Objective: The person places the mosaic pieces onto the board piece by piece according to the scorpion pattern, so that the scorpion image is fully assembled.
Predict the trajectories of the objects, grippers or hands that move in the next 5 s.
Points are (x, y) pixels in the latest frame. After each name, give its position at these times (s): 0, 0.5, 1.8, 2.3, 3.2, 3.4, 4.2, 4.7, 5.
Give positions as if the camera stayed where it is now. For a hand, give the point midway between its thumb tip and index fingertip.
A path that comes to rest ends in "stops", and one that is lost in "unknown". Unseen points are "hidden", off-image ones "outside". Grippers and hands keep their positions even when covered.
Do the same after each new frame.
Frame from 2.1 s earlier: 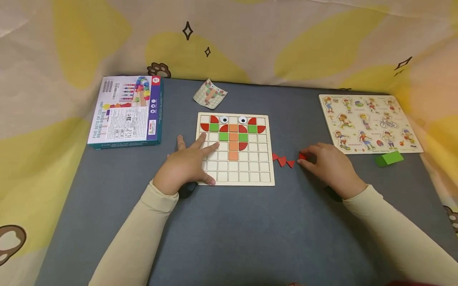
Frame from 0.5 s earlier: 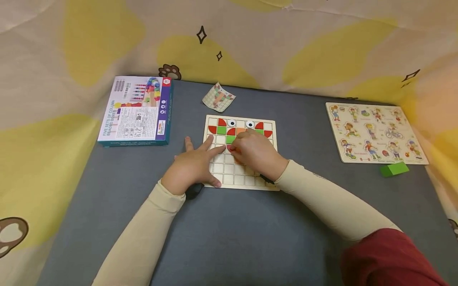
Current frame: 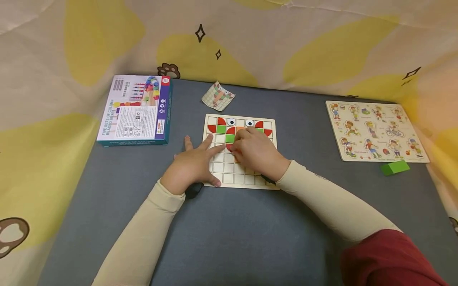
red quarter-circle mosaic piece: hidden hidden (287, 166) (288, 165) (291, 166) (291, 166) (237, 167) stops
right hand: (230, 151) (241, 144) (287, 169) (289, 168) (288, 164) (288, 167) (236, 171) (237, 170) (240, 171)

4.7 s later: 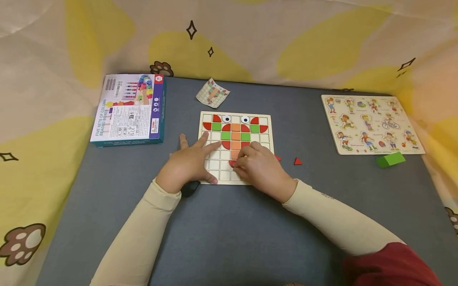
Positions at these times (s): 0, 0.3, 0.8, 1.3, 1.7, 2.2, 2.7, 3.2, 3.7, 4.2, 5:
red triangle mosaic piece: (278, 158) (278, 158) (278, 158) (278, 158) (278, 163) (279, 162) (258, 160) (244, 167) stops
right hand: (233, 167) (236, 168) (247, 159) (280, 161) (278, 165) (279, 165) (256, 162) (243, 169) (243, 170) (283, 155) (290, 163)

